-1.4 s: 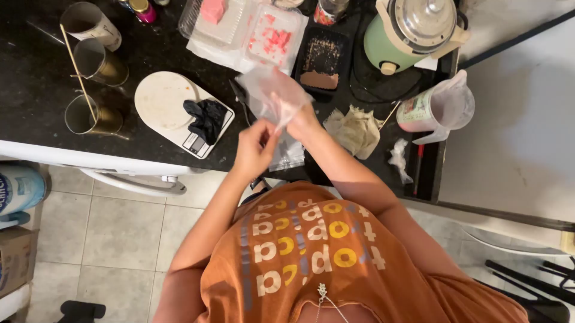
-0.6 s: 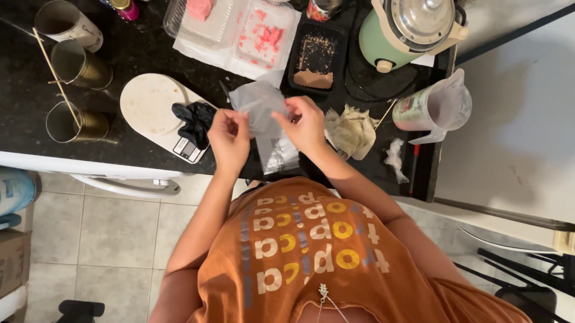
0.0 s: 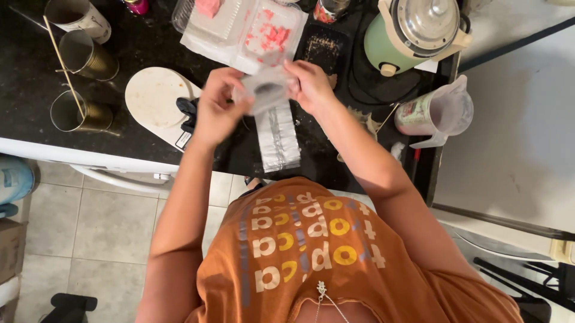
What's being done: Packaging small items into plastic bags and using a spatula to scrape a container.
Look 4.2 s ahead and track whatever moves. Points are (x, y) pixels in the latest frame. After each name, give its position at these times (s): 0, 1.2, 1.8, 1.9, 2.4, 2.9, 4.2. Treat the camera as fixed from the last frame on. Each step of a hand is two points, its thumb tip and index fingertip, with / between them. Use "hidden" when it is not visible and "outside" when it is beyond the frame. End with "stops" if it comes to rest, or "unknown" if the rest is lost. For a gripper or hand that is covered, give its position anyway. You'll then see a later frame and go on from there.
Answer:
clear plastic bag: (268, 88) (269, 120) (269, 119) (269, 119) (271, 118) (272, 115) (273, 106)
black plastic tray: (323, 49) (322, 60) (319, 72) (320, 72) (323, 72) stops
flat brown wax piece: hidden (316, 82) (311, 93) (311, 93) (315, 83) (313, 80) (325, 71)
left hand: (252, 98)/(242, 91) (251, 129)/(255, 103) (255, 123)/(255, 102) (256, 124)/(255, 102) (259, 122)/(258, 101) (258, 119)/(258, 97) (261, 110)/(260, 87)
right hand: (284, 61)/(290, 71) (342, 67)/(351, 71) (319, 105)/(329, 86) (322, 105)/(330, 80) (321, 96)/(333, 74) (316, 84)/(341, 73) (324, 74)/(326, 63)

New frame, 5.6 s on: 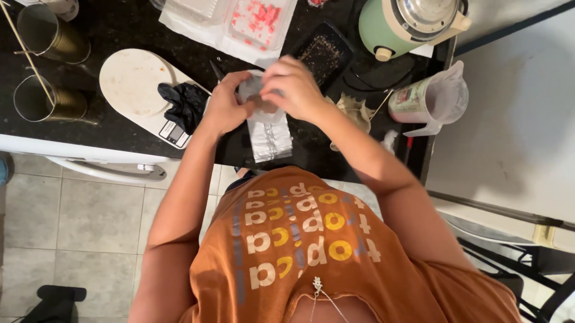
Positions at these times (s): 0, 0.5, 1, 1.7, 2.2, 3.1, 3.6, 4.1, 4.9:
black plastic tray: (322, 56) (322, 56) (322, 56) (329, 52) (327, 60) (297, 90) (255, 77) (250, 68) (275, 60)
flat brown wax piece: (261, 103) (261, 95) (263, 97) (262, 96) (253, 94) hidden hidden hidden hidden
left hand: (255, 102)/(250, 74) (254, 106)/(253, 77) (246, 106)/(251, 78) (245, 103)/(245, 77) (237, 101)/(234, 78) (264, 70)/(254, 74) (216, 64)/(231, 66) (215, 58)/(231, 59) (234, 58)/(237, 31)
right hand: (261, 98)/(263, 95) (261, 105)/(269, 109) (302, 76)/(308, 81) (350, 70)/(352, 78) (349, 71)/(352, 82) (315, 93)/(318, 96) unknown

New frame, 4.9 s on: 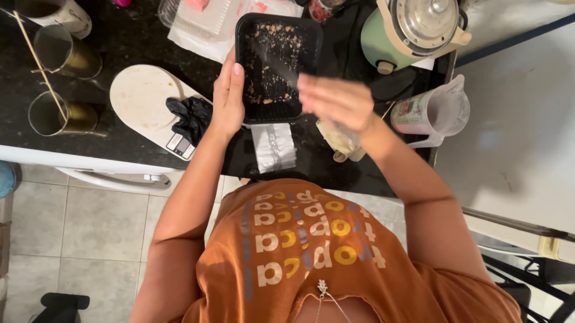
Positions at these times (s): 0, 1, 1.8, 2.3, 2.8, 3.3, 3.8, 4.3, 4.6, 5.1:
black plastic tray: (277, 68) (276, 70) (251, 73) (253, 70) (267, 50) (268, 53) (260, 47) stops
metal table knife: (304, 91) (308, 88) (311, 87) (307, 87) (303, 80) (316, 69) (311, 67) (313, 66) (310, 67) (318, 63)
left hand: (237, 66)/(240, 40) (238, 59)/(244, 36) (232, 40)/(248, 50) (235, 43)/(252, 25) (221, 43)/(228, 15) (221, 49)/(226, 18) (214, 48)/(219, 16) (216, 48)/(218, 15) (213, 46)/(218, 14) (219, 52)/(218, 18)
right hand: (299, 104)/(300, 99) (299, 94)/(299, 88) (299, 93)/(295, 84) (294, 94)/(290, 79) (291, 88)/(291, 79) (299, 76)/(300, 70) (299, 76)/(300, 69) (292, 69)/(294, 64) (296, 71)/(298, 64) (298, 60)/(300, 57)

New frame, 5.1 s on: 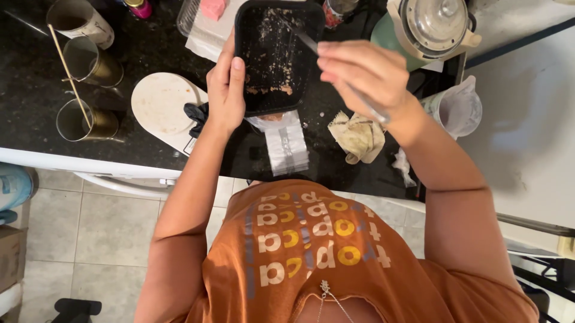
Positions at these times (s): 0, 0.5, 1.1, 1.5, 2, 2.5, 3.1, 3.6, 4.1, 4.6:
black plastic tray: (277, 57) (274, 54) (273, 54) (269, 50) (265, 48) (268, 51) (282, 53) (288, 53) (281, 52) (344, 96)
metal table knife: (334, 69) (329, 74) (335, 68) (328, 74) (314, 90) (310, 90) (308, 102) (305, 103) (342, 71) (385, 103)
left hand: (237, 60)/(235, 29) (236, 59)/(233, 26) (234, 60)/(232, 26) (231, 59)/(228, 25) (226, 56)/(222, 23) (226, 49)/(228, 19) (255, 27)/(265, 6) (270, 27)/(281, 7) (255, 28)/(261, 11) (343, 67)/(335, 71)
right hand: (315, 67)/(317, 64) (315, 72)/(316, 68) (318, 68)/(320, 63) (315, 73)/(318, 70) (305, 105)/(307, 95) (303, 108)/(305, 99) (296, 113)/(291, 100) (298, 119)/(291, 109) (334, 76)/(332, 72) (388, 99)/(384, 100)

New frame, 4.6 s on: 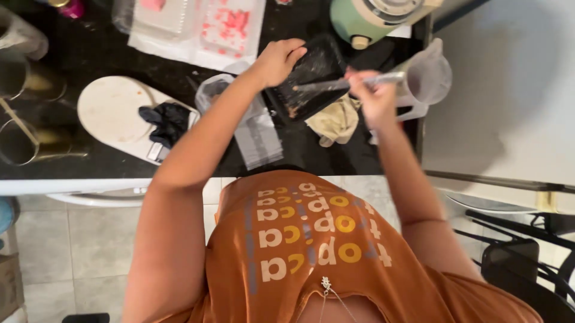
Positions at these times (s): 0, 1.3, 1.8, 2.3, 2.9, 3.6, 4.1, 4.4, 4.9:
clear plastic bag: (216, 93) (226, 100) (229, 100) (233, 99) (234, 101) (241, 103) (231, 103) (225, 105) (227, 105)
black plastic tray: (309, 79) (302, 88) (302, 88) (302, 88) (302, 88) (309, 89) (257, 84) (237, 89) (229, 92)
metal table knife: (349, 83) (169, 89) (155, 76) (313, 117) (326, 128) (322, 146) stops
left hand: (303, 49)/(296, 54) (226, 105)/(226, 107) (222, 107)/(221, 111) (216, 115)/(217, 110) (209, 100)/(197, 98) (229, 116)/(228, 88) (224, 109)/(219, 78) (223, 106)/(216, 78) (220, 106)/(210, 81)
right hand: (352, 78)/(349, 78) (226, 85)/(227, 85) (244, 59)/(244, 59) (345, 97)/(347, 101) (331, 124)/(346, 132) (341, 82)/(347, 83) (289, 108)/(302, 112) (268, 110)/(284, 111) (259, 121)/(275, 119)

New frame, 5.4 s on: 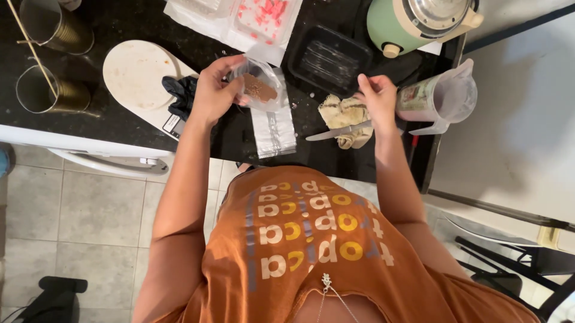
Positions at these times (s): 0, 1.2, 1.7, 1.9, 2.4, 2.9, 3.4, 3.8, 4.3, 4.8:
clear plastic bag: (258, 83) (271, 90) (276, 93) (275, 95) (273, 97) (268, 87) (266, 91) (266, 97) (265, 108) (268, 112)
flat brown wax piece: (259, 88) (266, 91) hidden hidden hidden hidden (264, 99) hidden hidden hidden
left hand: (243, 78)/(244, 60) (234, 100)/(247, 85) (272, 88)/(268, 86) (268, 94)/(268, 93) (258, 97)/(247, 99) (266, 67)/(272, 80) (249, 68)/(262, 83) (251, 81)/(252, 93) (255, 96)/(251, 91) (261, 110)/(267, 95)
right hand: (363, 76)/(370, 82) (303, 77)/(300, 76) (286, 110)/(286, 107) (281, 118)/(286, 114) (291, 92)/(300, 95) (272, 110)/(278, 112) (268, 82)/(270, 67) (273, 100)/(278, 97) (281, 112)/(281, 108) (272, 117)/(275, 97)

